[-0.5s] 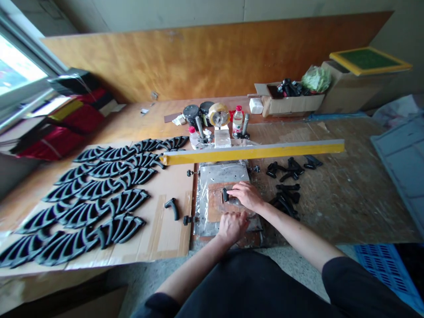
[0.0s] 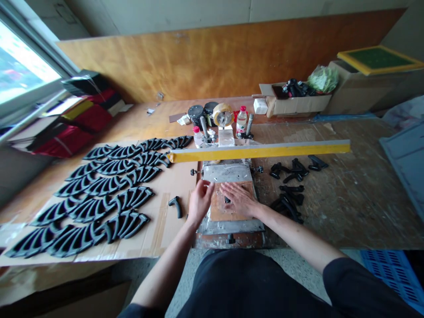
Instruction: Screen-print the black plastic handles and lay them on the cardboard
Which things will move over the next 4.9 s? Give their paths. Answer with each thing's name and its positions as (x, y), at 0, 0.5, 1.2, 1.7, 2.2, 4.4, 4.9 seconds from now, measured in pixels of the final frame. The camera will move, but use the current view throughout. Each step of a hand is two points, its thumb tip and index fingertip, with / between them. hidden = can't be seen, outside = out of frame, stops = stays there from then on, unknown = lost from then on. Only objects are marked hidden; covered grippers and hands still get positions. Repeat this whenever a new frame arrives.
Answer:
aluminium screen-printing frame with yellow edge: (256, 149) (244, 191) (238, 194) (239, 194) (258, 157) hidden hidden
ink-covered squeegee: (226, 139) (226, 139) (235, 203) (232, 189) (231, 150) stops
black plastic handle: (228, 200) hidden hidden hidden (169, 211) stops
left hand: (216, 186)/(214, 190) (197, 186)/(207, 187) (213, 203)/(210, 197) (212, 203)/(209, 196) (193, 158)/(200, 156) unknown
right hand: (227, 209)/(222, 192) (270, 169)/(266, 167) (241, 202)/(240, 206) (230, 196)/(227, 192) (259, 169)/(259, 171) unknown

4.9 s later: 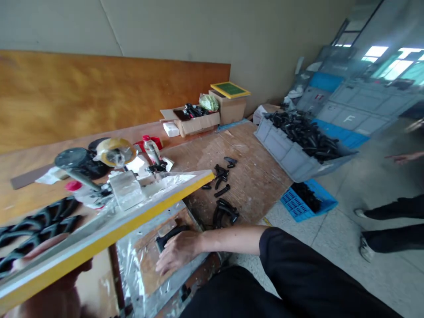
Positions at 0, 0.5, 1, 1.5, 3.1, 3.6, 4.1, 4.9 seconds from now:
aluminium screen-printing frame with yellow edge: hidden (176, 233) (179, 228) (178, 228) (188, 171) (188, 171) (181, 226) (176, 230)
ink-covered squeegee: (127, 191) (127, 191) (143, 226) (151, 254) (138, 177) (138, 177) (138, 177) (168, 251)
black plastic handle: (171, 235) hidden hidden hidden hidden hidden outside outside
right hand: (166, 272)/(159, 267) (194, 180)/(191, 176) (158, 226)/(157, 226) (170, 241)/(170, 245) unknown

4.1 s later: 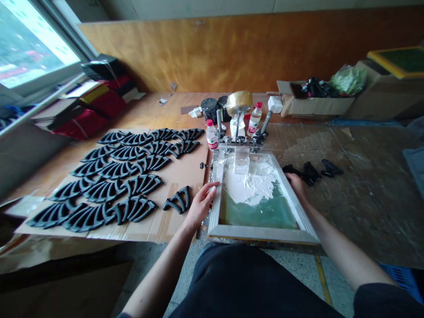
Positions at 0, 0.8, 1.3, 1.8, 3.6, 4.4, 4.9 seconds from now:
aluminium screen-printing frame with yellow edge: (255, 193) (249, 192) (249, 193) (287, 151) (257, 190) (248, 192) (248, 193)
ink-covered squeegee: (242, 161) (248, 203) (245, 182) (245, 135) (245, 135) (245, 204) (241, 179)
left hand: (215, 189)/(218, 184) (220, 199)/(219, 194) (220, 198)/(217, 190) (204, 147)/(216, 146) (213, 185)/(217, 183) (219, 200)/(218, 196) (220, 200)/(218, 195)
right hand: (278, 178)/(270, 181) (253, 203)/(247, 206) (242, 189)/(237, 182) (266, 173)/(267, 175) unknown

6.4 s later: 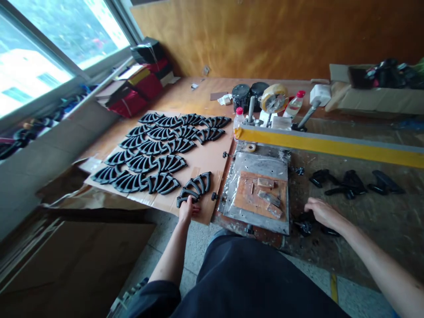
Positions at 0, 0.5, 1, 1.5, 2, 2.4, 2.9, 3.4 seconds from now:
aluminium screen-printing frame with yellow edge: (325, 145) (325, 145) (325, 145) (325, 145) (325, 145) (325, 145) (325, 145) (289, 188)
black plastic handle: (207, 180) (207, 180) (207, 180) (207, 177) (213, 157) (214, 149) stops
black plastic handle: (201, 184) (201, 184) (201, 184) (200, 180) (205, 158) (208, 149) stops
black plastic handle: (195, 188) (195, 188) (195, 184) (193, 183) (196, 158) (201, 146) (202, 152) (202, 152)
black plastic handle: (189, 193) (189, 193) (188, 190) (186, 189) (189, 161) (194, 147) (198, 152) (198, 152)
black plastic handle: (202, 198) (184, 200) (183, 199) (180, 199) (181, 165) (187, 149) (192, 153) (192, 153)
black plastic handle: (309, 215) (285, 202) (262, 189) (269, 190) (269, 190) (269, 190) (257, 193) hidden
right hand: (316, 213)/(305, 214) (317, 203)/(303, 194) (273, 194)/(261, 189) (210, 187)/(206, 186) (203, 169)/(208, 164) (204, 165)/(203, 162) (253, 201)/(250, 180) (312, 182)/(307, 177)

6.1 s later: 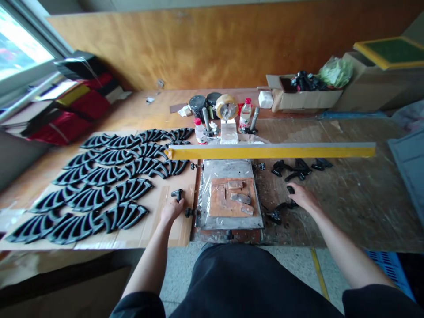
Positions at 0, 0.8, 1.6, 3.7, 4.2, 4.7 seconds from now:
aluminium screen-printing frame with yellow edge: (265, 150) (245, 192) (241, 191) (270, 163) (270, 152) (245, 191)
ink-covered squeegee: (229, 133) (229, 133) (239, 201) (229, 136) stops
black plastic handle: (291, 190) hidden hidden (173, 199) (169, 205) (169, 205)
black plastic handle: hidden hidden hidden (275, 182) (230, 192) hidden
left hand: (183, 199)/(181, 205) (201, 189)/(207, 186) (211, 200)/(209, 193) (178, 210)/(180, 211) (186, 158)/(194, 165) (203, 189)/(208, 186)

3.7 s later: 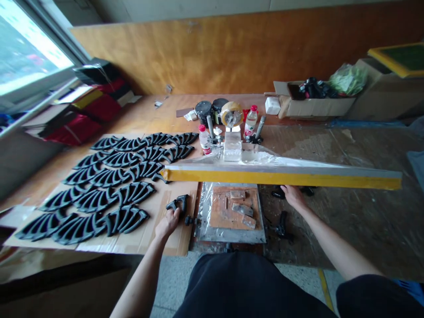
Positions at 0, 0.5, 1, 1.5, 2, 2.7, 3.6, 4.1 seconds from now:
aluminium screen-printing frame with yellow edge: (275, 172) (275, 161) (248, 201) (244, 200) (244, 201) (280, 167) (285, 162) (285, 162)
ink-covered squeegee: (233, 147) (233, 147) (233, 147) (231, 198) (237, 220) (235, 145) stops
black plastic handle: (174, 206) (165, 223) stops
black plastic handle: (280, 193) (232, 202) hidden hidden hidden (238, 203) (200, 215) (169, 225)
black plastic handle: hidden (278, 191) (278, 191) (278, 191) (278, 191) hidden (279, 184) (233, 203)
left hand: (179, 217)/(181, 218) (187, 168)/(196, 175) (203, 201)/(209, 196) (213, 209)/(210, 200) (213, 209)/(210, 200) (186, 170)/(199, 165) unknown
right hand: (282, 186)/(279, 182) (235, 204)/(229, 201) unknown

